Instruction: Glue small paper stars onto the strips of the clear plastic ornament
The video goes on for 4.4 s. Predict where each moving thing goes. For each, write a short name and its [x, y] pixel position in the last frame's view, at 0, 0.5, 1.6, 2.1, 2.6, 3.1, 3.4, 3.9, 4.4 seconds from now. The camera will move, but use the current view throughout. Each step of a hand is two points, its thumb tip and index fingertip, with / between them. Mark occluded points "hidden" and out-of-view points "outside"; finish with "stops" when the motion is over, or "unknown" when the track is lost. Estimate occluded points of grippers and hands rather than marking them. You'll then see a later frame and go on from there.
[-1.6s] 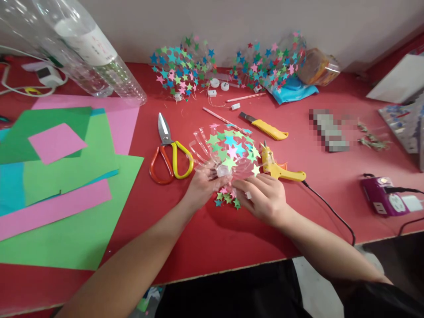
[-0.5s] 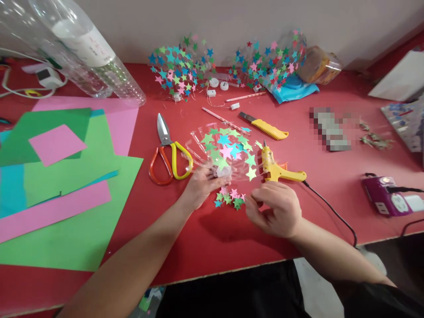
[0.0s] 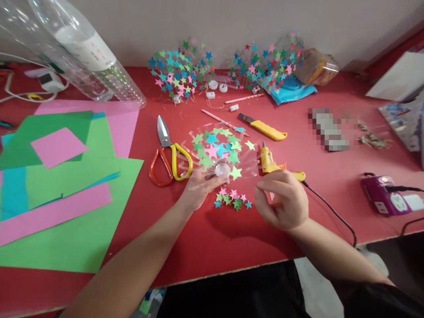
right hand: [257, 187]/[254, 189] [275, 176]/[274, 174] [235, 187]/[233, 193] [241, 184]/[238, 190] [239, 184]/[238, 188] [248, 193]/[247, 200] [248, 191]/[245, 196] [250, 190]/[245, 195] [251, 197]/[254, 186]

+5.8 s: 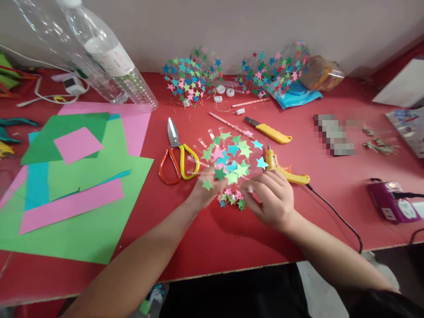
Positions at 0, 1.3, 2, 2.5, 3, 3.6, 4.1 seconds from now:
clear plastic ornament with paper stars: [229, 162] [222, 156] [225, 157] [223, 156] stops
left hand: [225, 168]/[227, 164] [235, 176]/[232, 168] stops
right hand: [243, 187]/[243, 190] [248, 195]/[239, 194] [249, 190]/[246, 189] [251, 193]/[243, 191] [247, 193]/[237, 194] [247, 191]/[243, 198] [243, 191]/[242, 184]

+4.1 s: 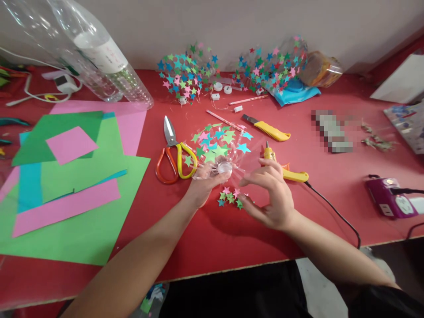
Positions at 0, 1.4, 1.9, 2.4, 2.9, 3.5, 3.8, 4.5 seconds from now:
clear plastic ornament with paper stars: [219, 154] [229, 161] [227, 159] [223, 153] stops
left hand: [232, 173]/[228, 162] [228, 178]/[225, 171] [235, 181]/[228, 175] [233, 174]/[230, 163] stops
right hand: [242, 190]/[240, 182] [242, 184]/[238, 187] [241, 184]/[242, 187] [250, 194]/[249, 185] [246, 191]/[240, 192] [244, 189]/[241, 187] [249, 190]/[246, 194] [246, 189]/[240, 190]

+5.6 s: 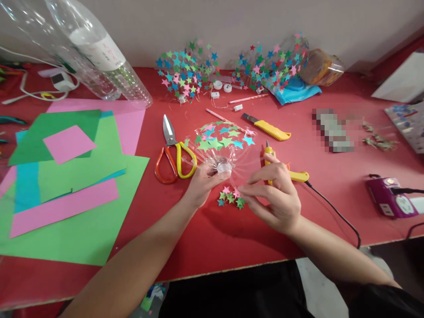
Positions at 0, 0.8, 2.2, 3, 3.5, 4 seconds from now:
clear plastic ornament with paper stars: [221, 150] [221, 150] [232, 161] [230, 159] [233, 170] [226, 161]
left hand: [232, 173]/[228, 164] [231, 173]/[229, 163] [235, 179]/[229, 174] [236, 177]/[230, 175] unknown

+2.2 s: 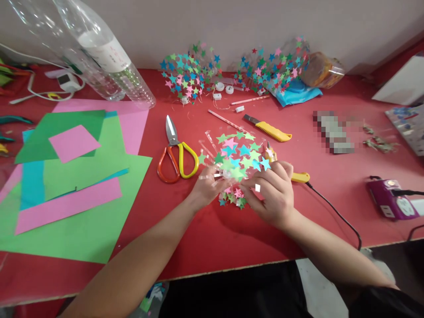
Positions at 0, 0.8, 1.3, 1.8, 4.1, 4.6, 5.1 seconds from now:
clear plastic ornament with paper stars: [233, 161] [232, 159] [234, 170] [228, 161] [221, 158] [221, 158] [218, 155]
right hand: [246, 182]/[247, 189] [246, 184]/[243, 188] [251, 185]/[247, 192] [243, 184]/[246, 190] [245, 191]/[242, 190] [247, 192]/[239, 189] [249, 188]/[247, 193]

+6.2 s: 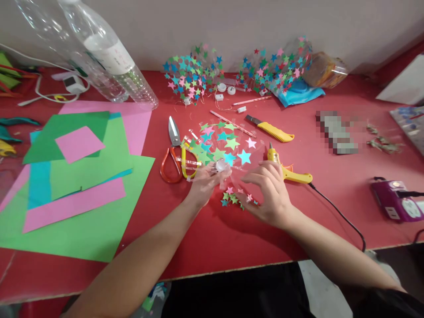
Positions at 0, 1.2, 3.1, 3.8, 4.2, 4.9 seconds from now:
clear plastic ornament with paper stars: [221, 155] [235, 173] [226, 159] [227, 156] stops
right hand: [242, 189]/[241, 184] [255, 185]/[254, 196] [246, 193]/[247, 189] [247, 196]/[242, 195] [246, 196]/[243, 192] [250, 192]/[246, 195]

